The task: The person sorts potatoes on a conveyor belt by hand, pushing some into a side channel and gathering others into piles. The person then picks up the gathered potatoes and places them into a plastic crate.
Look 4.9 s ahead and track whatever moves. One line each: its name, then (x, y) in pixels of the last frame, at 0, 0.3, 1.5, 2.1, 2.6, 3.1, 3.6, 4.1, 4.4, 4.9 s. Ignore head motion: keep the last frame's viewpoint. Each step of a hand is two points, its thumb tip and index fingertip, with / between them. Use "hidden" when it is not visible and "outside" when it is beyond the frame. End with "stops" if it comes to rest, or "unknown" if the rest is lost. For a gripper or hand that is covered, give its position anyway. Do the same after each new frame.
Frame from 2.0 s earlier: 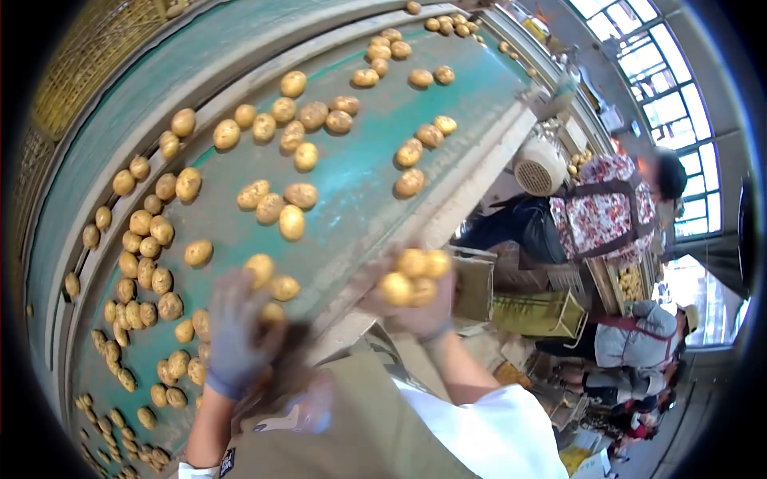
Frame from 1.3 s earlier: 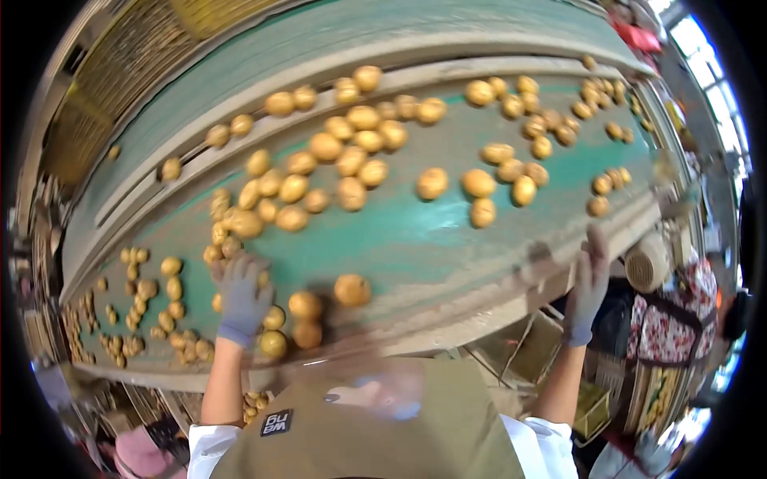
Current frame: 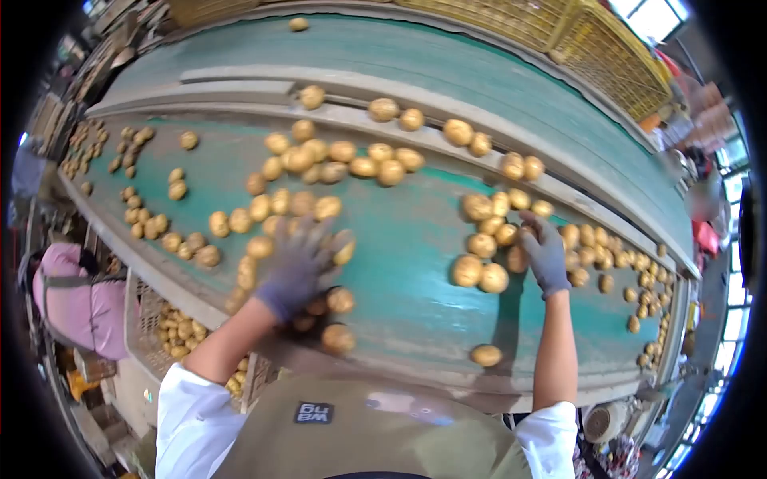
oval yellow potato: hidden hidden (339, 308) (367, 466) hidden hidden hidden hidden hidden hidden
left hand: (334, 271)/(344, 237) (307, 280)/(315, 241) (266, 319)/(286, 304) (183, 233)/(181, 221) (131, 174)/(133, 158) (145, 224)/(149, 204) (104, 171)/(104, 162) (106, 202)/(109, 187) (109, 205)/(113, 194) (95, 173)/(95, 160)
right hand: (521, 235)/(520, 220) (442, 249)/(455, 240) (321, 313)/(357, 294) (365, 457)/(381, 465) (331, 280)/(359, 276) (245, 178)/(261, 170) (127, 170)/(137, 158) (201, 213)/(212, 186) (137, 213)/(156, 203) (163, 151)/(173, 138)

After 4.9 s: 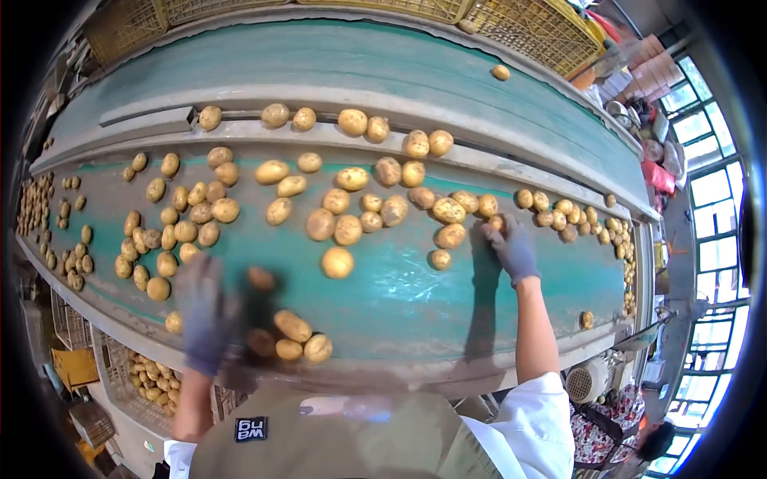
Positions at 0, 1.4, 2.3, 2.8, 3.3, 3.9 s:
handful of blemished brown potatoes: hidden hidden (98, 269) (79, 259) (64, 254) (49, 243)
left hand: (231, 296)/(217, 264) (155, 293)/(153, 265) (93, 249)/(104, 243) (73, 246)/(82, 237) (60, 241)/(67, 233) (45, 233)/(54, 224)
right hand: (483, 233)/(496, 215) (277, 209)/(284, 189) (283, 224)/(320, 213) (287, 180)/(302, 169) (119, 220)/(136, 208) (50, 263)/(61, 248)

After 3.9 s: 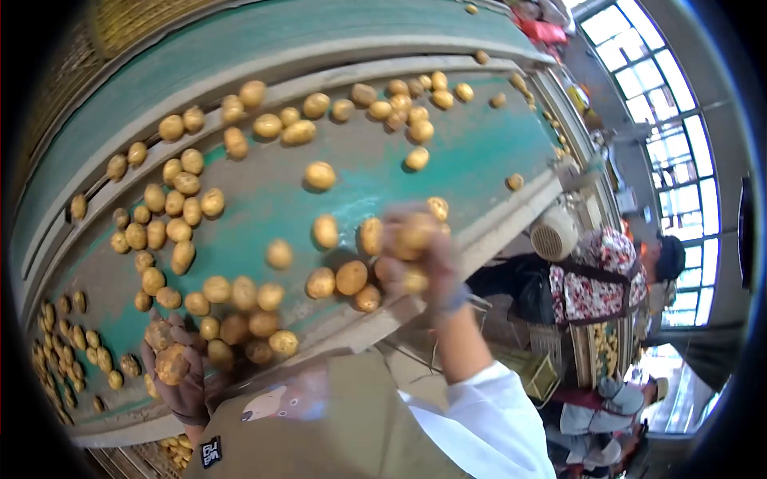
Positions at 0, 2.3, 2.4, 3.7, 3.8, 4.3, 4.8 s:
left hand: (147, 346)/(153, 315) outside outside/(120, 476) (69, 371)/(56, 358) (68, 358)/(53, 344) (179, 374)/(165, 353) (125, 363)/(114, 345)
right hand: (424, 238)/(391, 218) (75, 404)/(65, 388) (111, 348)/(103, 331) (165, 245)/(158, 222) (172, 239)/(178, 203) (145, 266)/(141, 243) (189, 242)/(176, 202)

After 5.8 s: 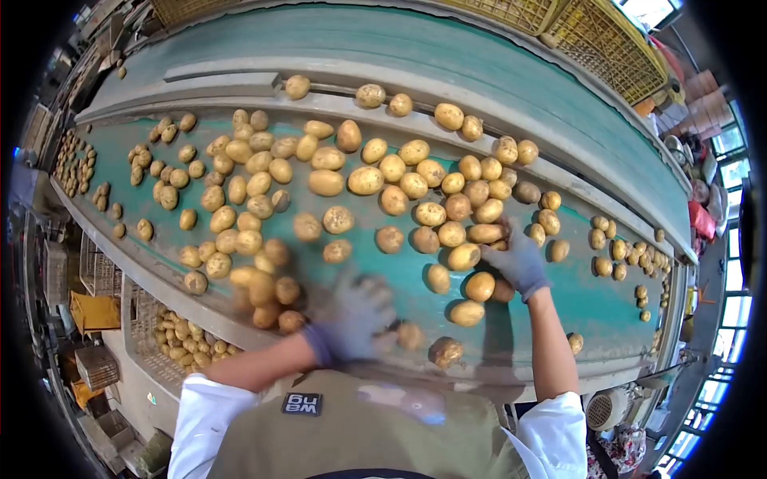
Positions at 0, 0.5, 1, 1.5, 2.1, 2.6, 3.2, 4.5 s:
handful of three potatoes: hidden hidden (451, 243) (437, 362) hidden hidden hidden hidden
large yellow potato: (448, 116) (448, 116) (448, 116) (448, 116) (448, 116) (448, 116) (448, 116) (154, 84)
small yellow potato: (471, 128) (471, 128) (471, 128) (471, 128) (471, 128) (471, 128) (471, 128) (154, 85)
left hand: (391, 337)/(382, 319) (217, 212)/(216, 202) (255, 206)/(258, 177) (301, 238)/(301, 219) (201, 194)/(197, 180) (134, 181)/(131, 157) (211, 290)/(221, 271) (136, 79)/(140, 76)
right hand: (479, 250)/(496, 219) (343, 230)/(355, 192) (479, 221)/(438, 199) (471, 365)/(465, 332) (494, 455)/(500, 446) (257, 293)/(310, 248) (435, 180)/(458, 181) (161, 81)/(169, 76)

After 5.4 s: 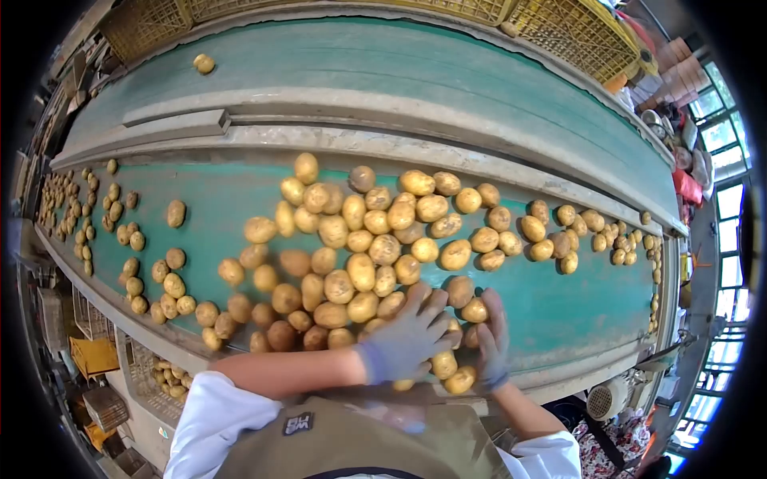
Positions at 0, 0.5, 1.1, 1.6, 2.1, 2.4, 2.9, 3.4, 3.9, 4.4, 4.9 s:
small brown potato: hidden hidden hidden hidden (138, 269) (96, 280) (78, 344) hidden hidden hidden hidden
left hand: (434, 365)/(452, 334) (171, 247)/(171, 237) (244, 324)/(247, 294) (137, 238)/(136, 228) (130, 265)/(141, 246) (94, 261)/(103, 261) (72, 347)/(74, 337) (114, 377)/(118, 376) (71, 359)/(72, 358) (79, 254)/(78, 239) (101, 268)/(101, 256)
right hand: (483, 327)/(483, 297) (179, 244)/(184, 217) (342, 174)/(356, 163) (318, 196)/(336, 197) (124, 259)/(136, 241) (269, 274)/(300, 260) (122, 224)/(129, 195) (118, 216)/(113, 198) (83, 200)/(93, 180) (97, 218)/(101, 197) (111, 277)/(118, 238)

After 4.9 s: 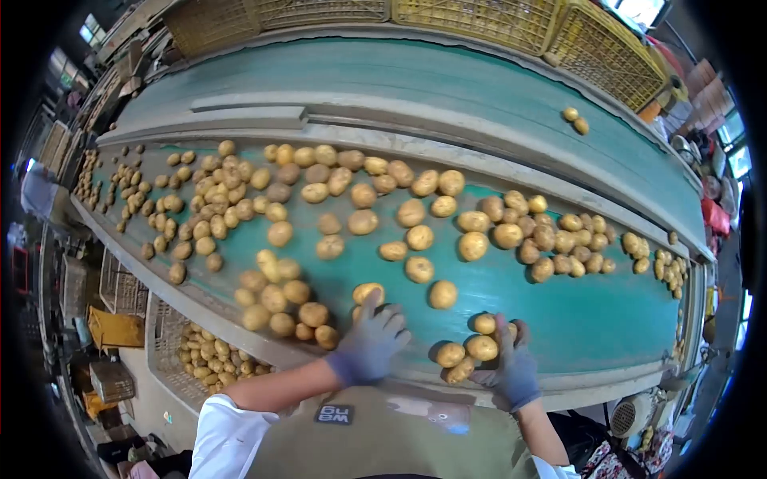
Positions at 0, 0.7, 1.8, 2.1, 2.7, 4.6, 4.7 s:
scarred oval potato: hidden hidden hidden (207, 210) (167, 221) hidden hidden
left hand: (395, 355)/(401, 337) (219, 261)/(219, 239) (204, 261)/(213, 255) (165, 219)/(169, 204) (163, 212)/(178, 211) (112, 339)/(113, 341) (100, 330)/(100, 330)
right hand: (468, 372)/(504, 316) (228, 276)/(228, 215) (223, 198)/(221, 178) (204, 218)/(210, 190) (255, 200)/(259, 184) (112, 174)/(114, 171) (102, 174)/(105, 170)

